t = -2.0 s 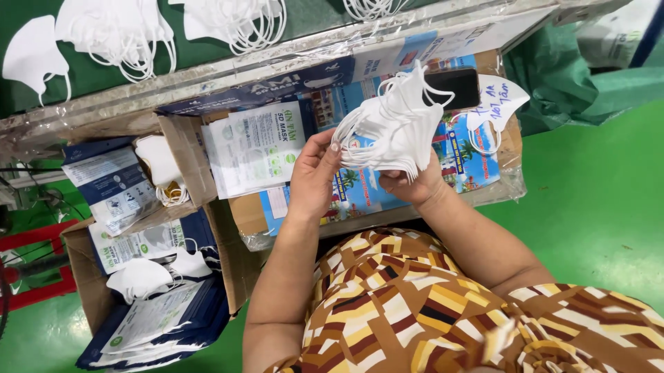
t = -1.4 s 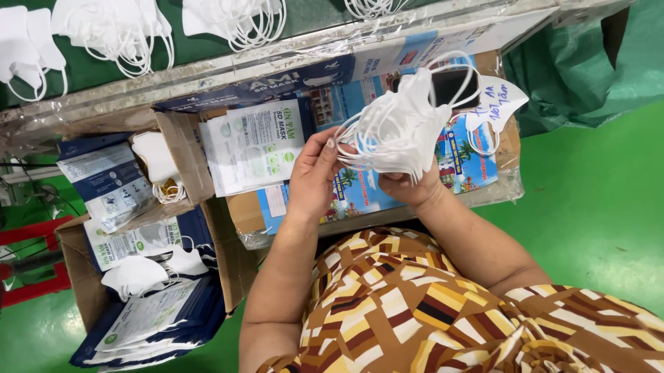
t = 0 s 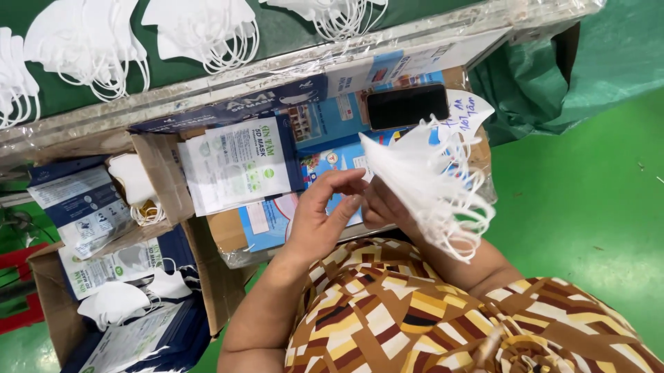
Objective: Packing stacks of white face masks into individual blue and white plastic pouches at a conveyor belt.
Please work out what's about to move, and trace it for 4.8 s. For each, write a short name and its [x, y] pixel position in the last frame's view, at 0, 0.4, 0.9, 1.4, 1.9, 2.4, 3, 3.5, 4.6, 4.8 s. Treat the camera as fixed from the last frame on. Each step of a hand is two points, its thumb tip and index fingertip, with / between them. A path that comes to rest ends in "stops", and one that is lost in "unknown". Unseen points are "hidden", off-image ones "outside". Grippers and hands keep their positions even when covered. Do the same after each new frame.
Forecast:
stack of white face masks: [423, 186] [376, 173] [374, 181] [377, 187] [374, 192] [380, 183] [384, 173] [388, 165] [356, 171] [365, 166]
single white face mask: hidden hidden hidden hidden hidden hidden hidden hidden [317, 149] [276, 203]
left hand: [358, 198]/[362, 173] [362, 218]/[364, 184] [346, 204]/[346, 201] [350, 205]/[354, 193] [355, 208]/[352, 197] [356, 205]/[365, 199] [366, 215]/[380, 205] [369, 210]/[364, 197] [293, 165]/[287, 164] [233, 200]/[230, 198]
right hand: [415, 177]/[405, 198] [397, 158]/[381, 150] [374, 176]/[385, 164] [375, 182]/[386, 171] [374, 186]/[381, 177] [372, 187]/[383, 169] [406, 189]/[392, 158] [408, 188]/[386, 161] [372, 169]/[355, 158] [375, 160]/[374, 140]

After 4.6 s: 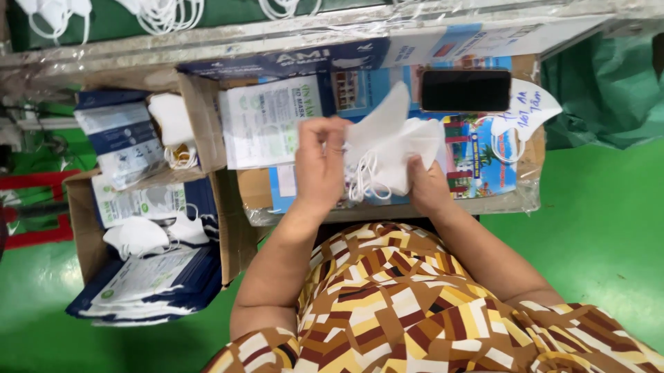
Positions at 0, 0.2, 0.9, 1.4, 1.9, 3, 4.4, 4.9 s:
stack of white face masks: [399, 155] [410, 152] [399, 154] [390, 165] [403, 144] [387, 132] hidden hidden
single white face mask: [376, 122] [316, 171] [200, 102] [120, 71] hidden hidden hidden hidden
blue and white plastic pouch: [276, 120] [276, 120] [276, 120] [276, 120] [280, 121] [330, 123] [493, 114] outside
left hand: [347, 134]/[342, 132] [274, 160]/[272, 156] [189, 105]/[188, 98] [128, 95]/[114, 82] [336, 119]/[329, 106] [368, 137]/[365, 138] [526, 11]/outside outside
right hand: [418, 157]/[401, 143] [423, 148]/[425, 128] [410, 158]/[411, 145] [402, 169]/[400, 156] [409, 153]/[426, 127] [376, 146]/[375, 150] [550, 105]/[546, 116] outside

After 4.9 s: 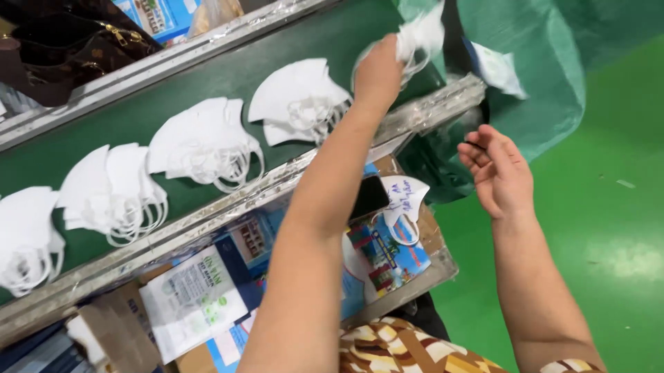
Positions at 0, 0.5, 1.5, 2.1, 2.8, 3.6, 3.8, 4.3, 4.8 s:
stack of white face masks: [415, 39] [328, 258] [301, 289] [289, 286] hidden hidden hidden hidden hidden
stack of white face masks: [299, 100] [299, 100] [299, 100] [299, 100] [299, 100] [303, 106] [313, 89] [311, 264] [311, 295]
blue and white plastic pouch: [199, 298] [199, 298] [191, 305] [243, 299] [282, 331] [451, 103] [451, 103] hidden hidden
left hand: [398, 56]/[396, 45] [309, 278]/[287, 232] [222, 289]/[209, 286] [271, 309]/[263, 304] [255, 297]/[251, 299] [330, 136]/[291, 103] [315, 110]/[313, 97] [237, 304]/[214, 266] [256, 310]/[241, 284]
right hand: [497, 139]/[488, 124] [345, 259]/[344, 238] [328, 292]/[308, 283] [296, 306]/[290, 297] [312, 308]/[302, 298] [386, 219]/[378, 199] [383, 236]/[373, 227] [332, 264]/[331, 246] [322, 301]/[317, 288]

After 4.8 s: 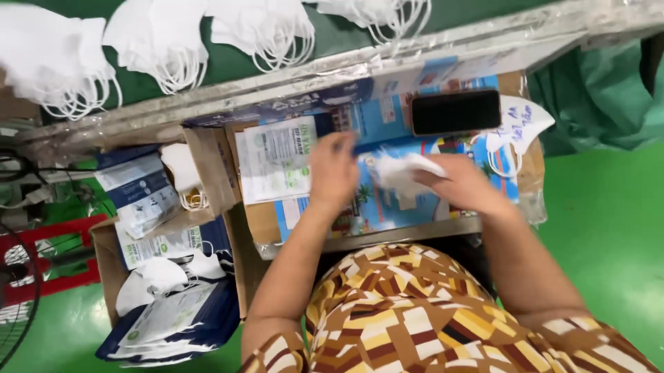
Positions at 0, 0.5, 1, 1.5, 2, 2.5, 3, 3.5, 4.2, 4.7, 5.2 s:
stack of white face masks: [405, 173] [407, 161] [403, 154] [405, 169] hidden hidden hidden hidden hidden hidden hidden
stack of white face masks: [376, 13] [376, 13] [376, 13] [376, 13] [376, 13] [376, 13] [376, 13] outside [408, 163] [442, 135] [363, 180]
blue and white plastic pouch: [282, 157] [283, 156] [343, 149] [374, 201] [381, 188] [400, 199] [592, 41] hidden hidden hidden hidden
blue and white plastic pouch: hidden hidden [285, 155] [285, 155] [285, 155] [285, 155] [285, 155] [285, 155] [285, 155] [281, 156] [330, 147]
left hand: [355, 162]/[352, 131] [325, 143]/[320, 147] [382, 162]/[376, 163] [382, 155]/[376, 147] [384, 142]/[379, 145] [425, 170]/[420, 161] [450, 53]/[444, 22] outside [386, 181]/[400, 132] [328, 152]/[316, 141] [349, 166]/[358, 164]
right hand: [421, 177]/[417, 166] [433, 177]/[415, 164] [399, 156]/[395, 149] [405, 197]/[398, 184] [411, 186]/[407, 172] [435, 175]/[427, 168] [623, 92]/[602, 67] [520, 134]/[510, 120] [398, 175]/[396, 153] [443, 156]/[442, 136] [380, 181]/[381, 149]

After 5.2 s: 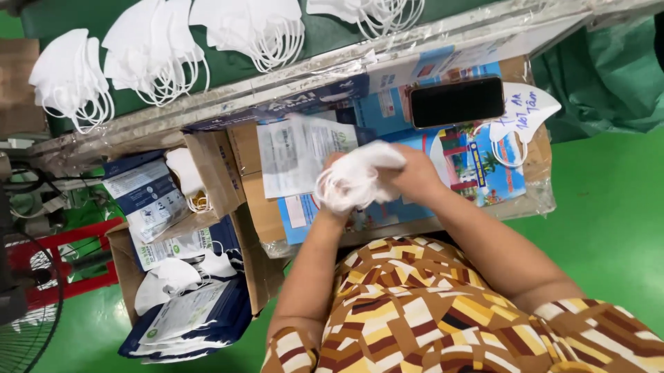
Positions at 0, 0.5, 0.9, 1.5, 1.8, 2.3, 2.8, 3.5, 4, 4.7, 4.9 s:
stack of white face masks: [358, 176] [391, 160] hidden hidden hidden hidden hidden hidden hidden hidden hidden
stack of white face masks: [365, 12] [365, 12] [365, 12] [365, 12] outside [393, 135] [406, 154] [391, 165] [394, 153] hidden hidden
blue and white plastic pouch: [324, 145] [369, 186] [373, 185] [485, 78] outside hidden hidden hidden hidden hidden hidden
blue and white plastic pouch: hidden [301, 145] [301, 145] [301, 145] [301, 145] [301, 145] [301, 145] [296, 149] [336, 154] [382, 197] [386, 196]
left hand: [344, 163]/[353, 160] [367, 151]/[364, 144] [382, 163]/[375, 156] [384, 62]/[371, 35] outside [354, 136]/[335, 97] [395, 185]/[397, 133] [337, 134]/[330, 138] [372, 156]/[367, 158] [382, 162]/[382, 158] [395, 164]/[392, 160]
right hand: [375, 176]/[375, 144] [387, 180]/[379, 174] [403, 187]/[397, 140] [526, 86]/[508, 101] [504, 111]/[489, 100] [425, 136]/[428, 116] [407, 165]/[398, 146] [414, 165]/[401, 153] [388, 165]/[384, 160] [401, 171]/[394, 154] [405, 164]/[399, 157]

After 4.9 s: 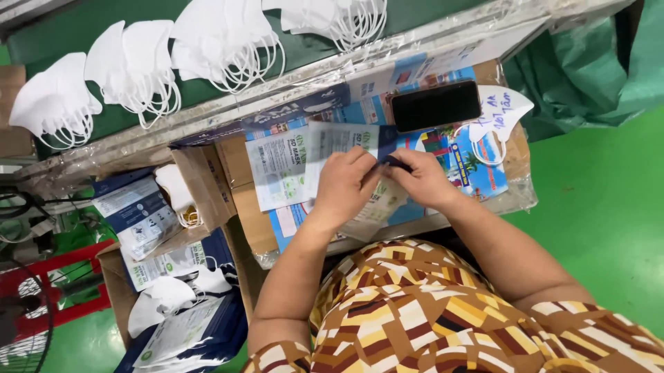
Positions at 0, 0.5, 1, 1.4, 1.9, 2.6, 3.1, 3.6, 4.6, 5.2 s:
stack of white face masks: [334, 18] outside [186, 89] [202, 231] [301, 189] [369, 190] [361, 162] [352, 160] hidden hidden
blue and white plastic pouch: [373, 202] outside hidden hidden hidden hidden hidden hidden hidden hidden
blue and white plastic pouch: [348, 143] [348, 143] [335, 188] [280, 162] [255, 167] [264, 171] [257, 161] [301, 178] [354, 208] [532, 21]
left hand: [380, 171]/[376, 167] [368, 15]/outside [199, 122]/[171, 100] [220, 248]/[205, 233] [305, 212]/[295, 184] [313, 164]/[296, 142] [285, 153]/[279, 157] [344, 185]/[337, 187] [351, 192]/[347, 185] [318, 65]/[293, 30]
right hand: [391, 170]/[385, 163] [506, 88]/[492, 74] [348, 198]/[338, 183] [297, 169]/[291, 161] [324, 181]/[320, 168] [393, 190]/[385, 183] [387, 169]/[370, 160] [351, 177]/[346, 168] [357, 190]/[356, 185] [512, 83]/[495, 77]

